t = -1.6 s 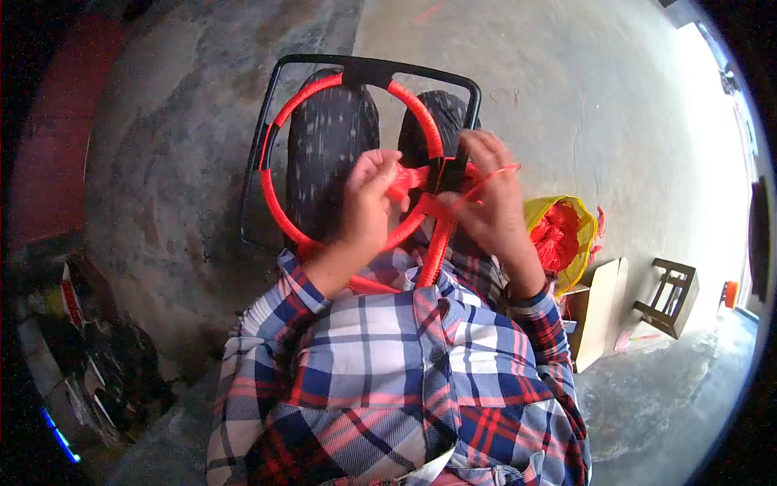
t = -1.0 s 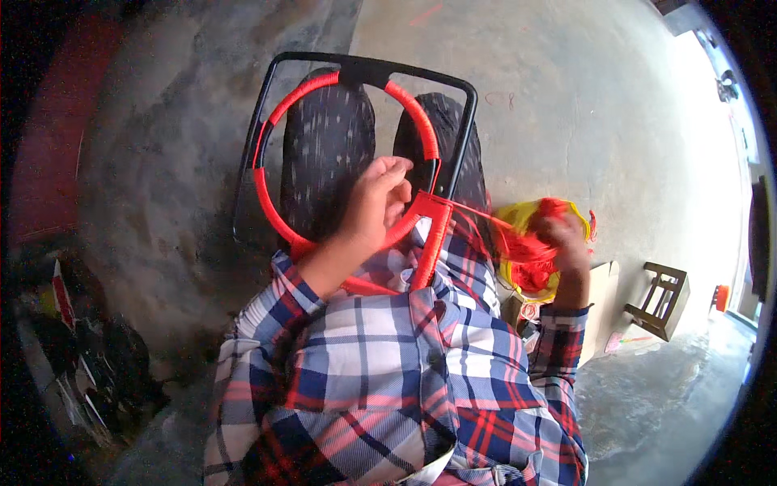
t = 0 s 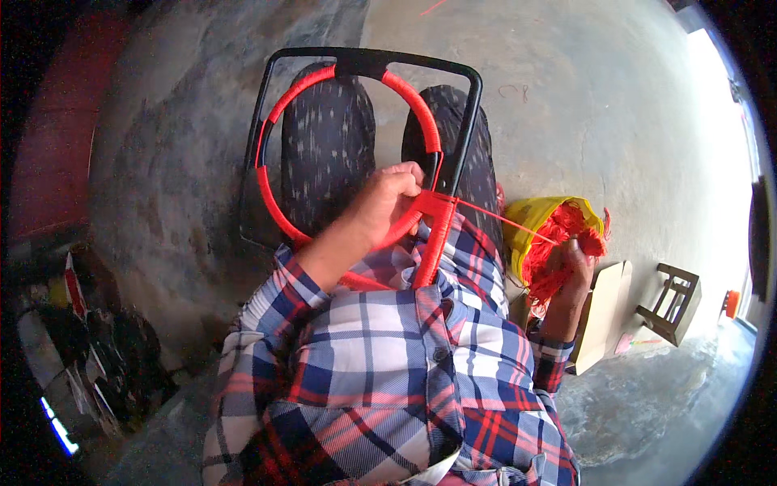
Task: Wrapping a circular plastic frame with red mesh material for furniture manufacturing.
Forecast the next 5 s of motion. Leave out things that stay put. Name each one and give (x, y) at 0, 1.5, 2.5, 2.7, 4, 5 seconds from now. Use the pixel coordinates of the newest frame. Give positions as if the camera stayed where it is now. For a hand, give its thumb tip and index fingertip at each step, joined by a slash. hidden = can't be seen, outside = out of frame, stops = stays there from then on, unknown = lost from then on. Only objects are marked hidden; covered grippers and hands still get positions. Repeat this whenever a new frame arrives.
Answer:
bundle of red plastic cord: (559, 265) (421, 157) (575, 232) (518, 211) (447, 205) (515, 231)
left hand: (414, 183)/(419, 181) (422, 192)/(440, 170) (436, 186)/(449, 168) (434, 196)/(436, 188) (439, 198)/(449, 192) (427, 173)/(442, 173)
right hand: (567, 245)/(569, 243) (482, 201)/(488, 172) (591, 203)/(589, 192) (495, 207)/(497, 198) (443, 203)/(435, 166) (497, 224)/(502, 232)

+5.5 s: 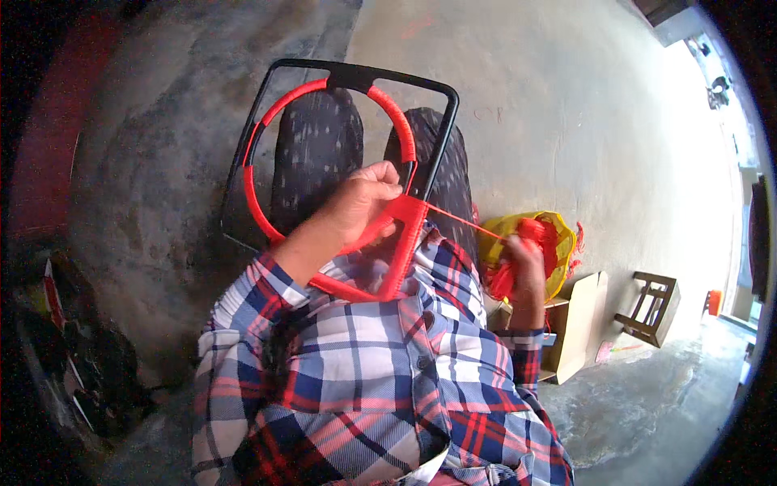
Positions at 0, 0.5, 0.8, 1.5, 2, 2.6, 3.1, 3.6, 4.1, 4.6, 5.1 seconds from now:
bundle of red plastic cord: (517, 252) (503, 189) (423, 157) (469, 197) (561, 240) (558, 230) (475, 254) (401, 175) (494, 246) (492, 228) (485, 248)
left hand: (399, 185)/(393, 184) (406, 178)/(418, 179) (393, 201)/(400, 172) (409, 204)/(427, 186) (418, 194)/(431, 175) (411, 198)/(414, 191) (382, 155)/(414, 165) (388, 170)/(386, 157) (379, 163)/(387, 163) (400, 181)/(421, 174) (392, 196)/(395, 193)
right hand: (512, 240)/(507, 243) (495, 189)/(500, 166) (448, 181)/(464, 164) (500, 206)/(485, 182) (574, 213)/(567, 201) (552, 218)/(556, 210) (486, 253)/(482, 233) (432, 186)/(460, 126) (502, 247)/(497, 235) (481, 217)/(477, 197) (463, 257)/(467, 255)

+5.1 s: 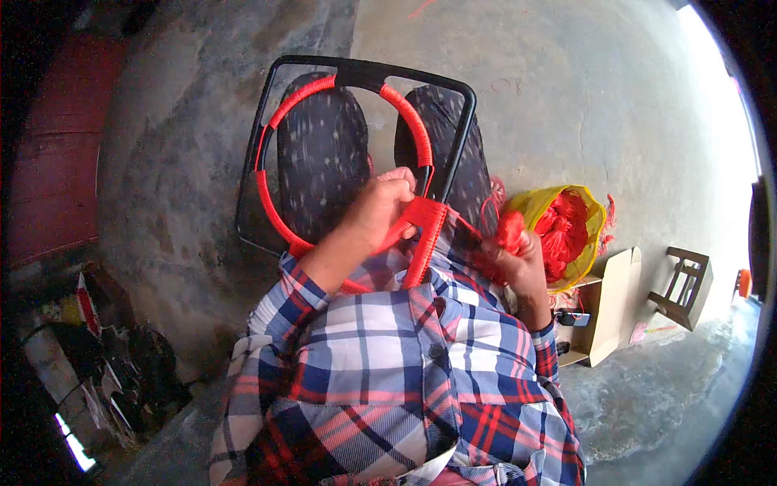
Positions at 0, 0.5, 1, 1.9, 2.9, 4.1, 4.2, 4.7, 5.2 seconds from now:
bundle of red plastic cord: (506, 238) (467, 158) (402, 149) (494, 210) (467, 237) (596, 222) (549, 204) (545, 233) (507, 159)
left hand: (408, 192)/(411, 188) (400, 164)/(411, 155) (413, 192)/(425, 164) (425, 195)/(430, 186) (408, 164)/(433, 167) (413, 168)/(427, 154) (415, 169)/(422, 150) (410, 183)/(428, 176) (404, 175)/(418, 169)
right hand: (484, 248)/(488, 246) (478, 175)/(478, 148) (440, 210)/(449, 182) (475, 197)/(477, 178) (445, 218)/(443, 173) (610, 204)/(602, 197) (538, 193)/(533, 183) (534, 229)/(533, 228) (501, 174)/(505, 152)

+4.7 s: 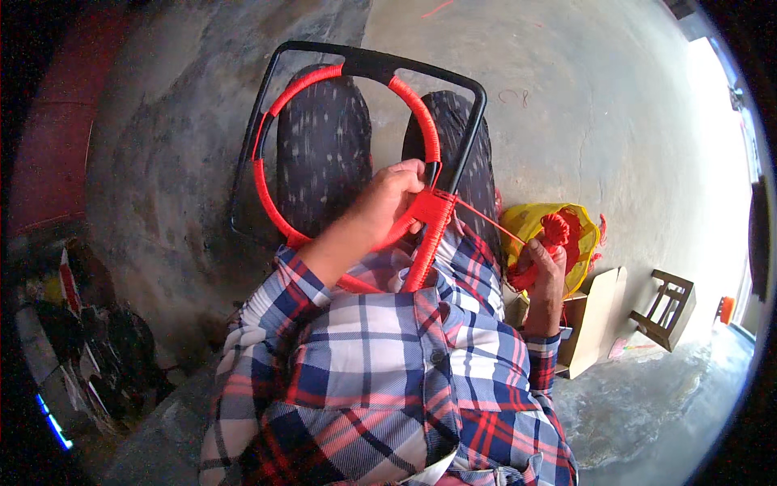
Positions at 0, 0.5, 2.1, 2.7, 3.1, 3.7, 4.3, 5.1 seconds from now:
black frame with red-wrapped ring: (348, 171) (351, 172) (354, 172) (352, 172) (354, 167) (359, 171) (346, 171) (330, 178)
bundle of red plastic cord: (544, 247) (517, 171) (530, 225) (498, 207) (442, 180) (600, 225) (508, 227) (587, 239)
left hand: (419, 183)/(438, 178) (415, 174)/(428, 170) (433, 192)/(439, 183) (399, 146)/(427, 159) (417, 166)/(423, 159) (420, 170)/(429, 162) (418, 183)/(437, 183) (406, 177)/(425, 174)
right hand: (534, 242)/(533, 240) (509, 185)/(515, 163) (507, 209)/(512, 204) (496, 226)/(495, 199) (475, 185)/(478, 153) (627, 223)/(624, 191) (495, 213)/(499, 217) (590, 216)/(588, 203)

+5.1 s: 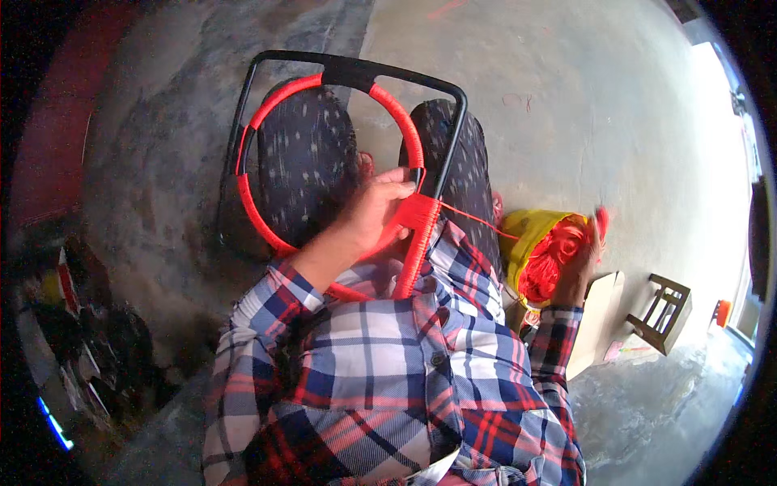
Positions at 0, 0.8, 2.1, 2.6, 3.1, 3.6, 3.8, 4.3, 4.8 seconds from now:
black frame with red-wrapped ring: (333, 180) (350, 174) stops
bundle of red plastic cord: (585, 243) (410, 148) (513, 246) (493, 282) (426, 185) (473, 198) (597, 232) (516, 222) (513, 222)
left hand: (409, 179)/(427, 178) (418, 191)/(434, 169) (433, 201)/(427, 196) (457, 212)/(433, 182) (426, 171)/(444, 187) (425, 180)/(433, 180) (414, 167)/(424, 166) (425, 180)/(449, 177) (426, 181)/(452, 171)
right hand: (588, 220)/(587, 207) (453, 213)/(463, 188) (505, 256)/(507, 236) (501, 312)/(478, 279) (464, 214)/(459, 185) (488, 206)/(490, 174) (622, 221)/(617, 199) (501, 209)/(500, 210) (506, 204)/(508, 199)

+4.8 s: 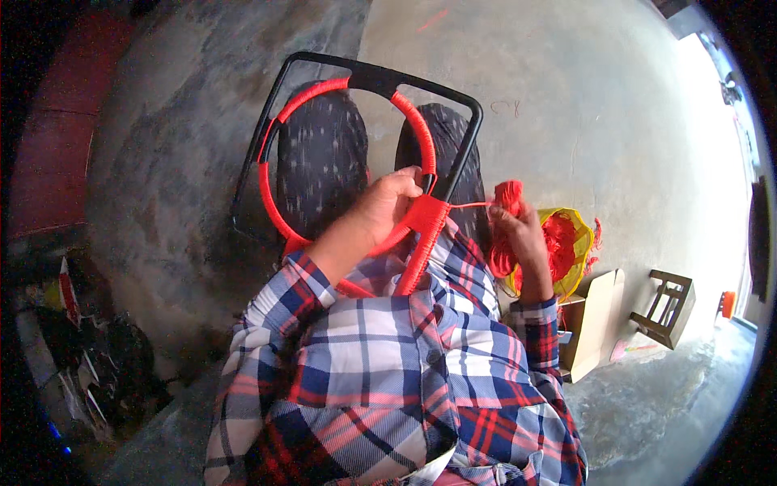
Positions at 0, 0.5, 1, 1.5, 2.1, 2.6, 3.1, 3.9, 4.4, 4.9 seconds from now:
bundle of red plastic cord: (506, 224) (444, 148) (475, 193) (539, 232) (594, 238) (468, 242) (421, 178) (588, 243) (516, 233) (521, 199)
left hand: (418, 188)/(443, 176) (405, 183)/(409, 160) (420, 196)/(434, 175) (426, 197)/(437, 185) (420, 179)/(430, 182) (405, 163)/(432, 171) (416, 182)/(412, 170) (416, 171)/(439, 164) (418, 189)/(442, 182) (414, 183)/(434, 172)
right hand: (498, 207)/(500, 201) (464, 177)/(474, 153) (497, 210)/(495, 194) (538, 205)/(538, 187) (608, 221)/(608, 226) (470, 251)/(464, 223) (434, 196)/(437, 149) (602, 221)/(597, 211) (504, 220)/(502, 210) (512, 194)/(518, 174)

